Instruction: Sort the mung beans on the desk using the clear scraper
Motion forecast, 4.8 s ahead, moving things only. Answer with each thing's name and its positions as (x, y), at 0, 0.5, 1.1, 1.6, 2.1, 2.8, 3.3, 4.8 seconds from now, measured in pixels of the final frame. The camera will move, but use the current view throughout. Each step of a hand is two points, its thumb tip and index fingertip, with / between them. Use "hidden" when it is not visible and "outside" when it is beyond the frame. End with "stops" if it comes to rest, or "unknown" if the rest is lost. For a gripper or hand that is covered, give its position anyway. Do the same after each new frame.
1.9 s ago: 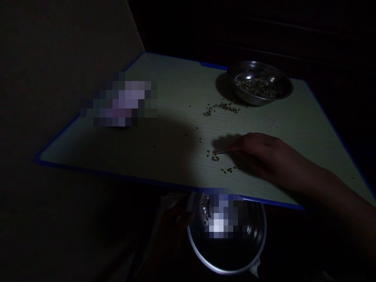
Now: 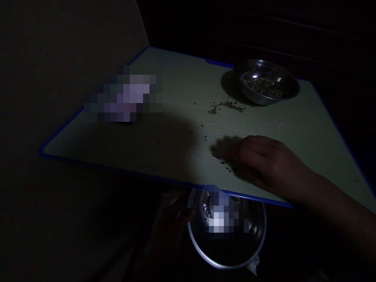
clear plastic scraper: (226, 157) (227, 162) (229, 161) (227, 155) (233, 162) (226, 157) (225, 147) (236, 157)
right hand: (240, 166)/(225, 156) (246, 171)/(232, 166) (253, 165)/(237, 163) (250, 162)/(235, 159) (256, 166)/(242, 167) (245, 166)/(230, 159) (245, 155)/(229, 147) (250, 160)/(237, 153)

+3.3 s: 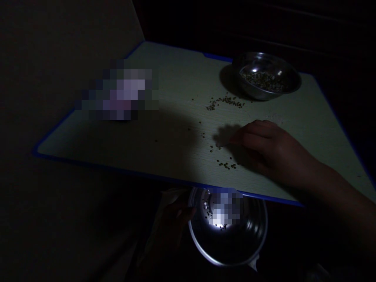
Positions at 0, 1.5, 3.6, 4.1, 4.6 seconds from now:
clear plastic scraper: (224, 143) (236, 154) (225, 136) (221, 146) (221, 143)
small cluster of mung beans: (227, 164) (227, 163) (228, 229) hidden hidden
right hand: (244, 152)/(229, 144) (250, 156)/(236, 150) (241, 136)/(227, 132) (235, 149)/(222, 145) (232, 145)/(220, 136)

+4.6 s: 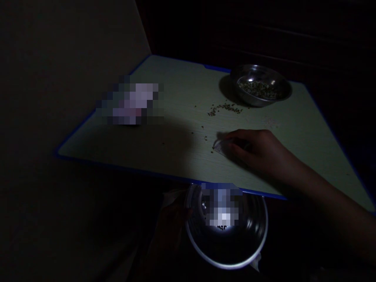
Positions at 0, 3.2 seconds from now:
clear plastic scraper: (222, 145) (222, 178)
left hand: (182, 201)/(186, 202) (189, 207)/(190, 210)
right hand: (232, 147)/(220, 139) (231, 182)/(216, 179)

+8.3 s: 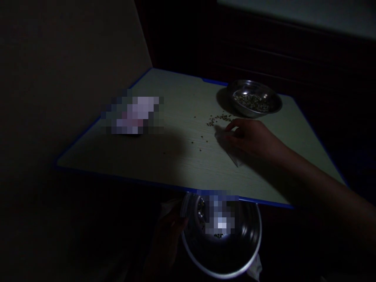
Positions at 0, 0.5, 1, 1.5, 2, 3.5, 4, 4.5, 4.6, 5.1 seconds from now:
clear plastic scraper: (229, 146) (258, 139) (277, 130) (273, 122) (255, 129) (218, 144) (211, 148) (214, 151) (214, 150) (215, 159)
right hand: (227, 139)/(227, 136) (256, 133)/(257, 130) (276, 124)/(274, 123) (282, 125)/(274, 116) (266, 136)/(257, 127) (232, 153)/(216, 144) (226, 157)/(210, 148) (230, 158)/(211, 150) (233, 157)/(212, 149) (236, 165)/(212, 157)

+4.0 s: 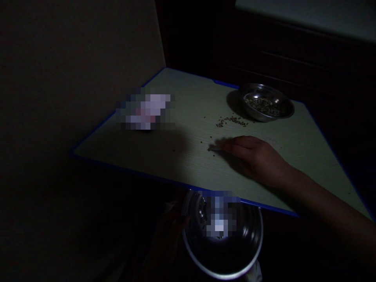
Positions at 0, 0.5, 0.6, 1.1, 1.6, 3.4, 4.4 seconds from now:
clear plastic scraper: (219, 149) (222, 152) (222, 150) (222, 160) (222, 142) (223, 137) (224, 142)
right hand: (233, 158)/(218, 149) (237, 160)/(219, 151) (241, 159)/(221, 149) (243, 167)/(220, 157) (235, 145)/(225, 140) (233, 138)/(228, 137) (228, 138)/(225, 137)

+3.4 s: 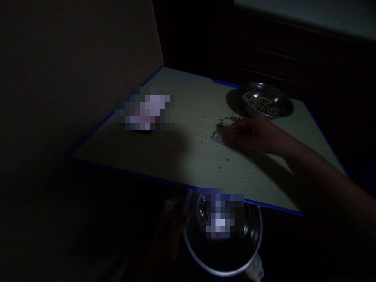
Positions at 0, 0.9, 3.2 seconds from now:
clear plastic scraper: (223, 136) (224, 142) (230, 142)

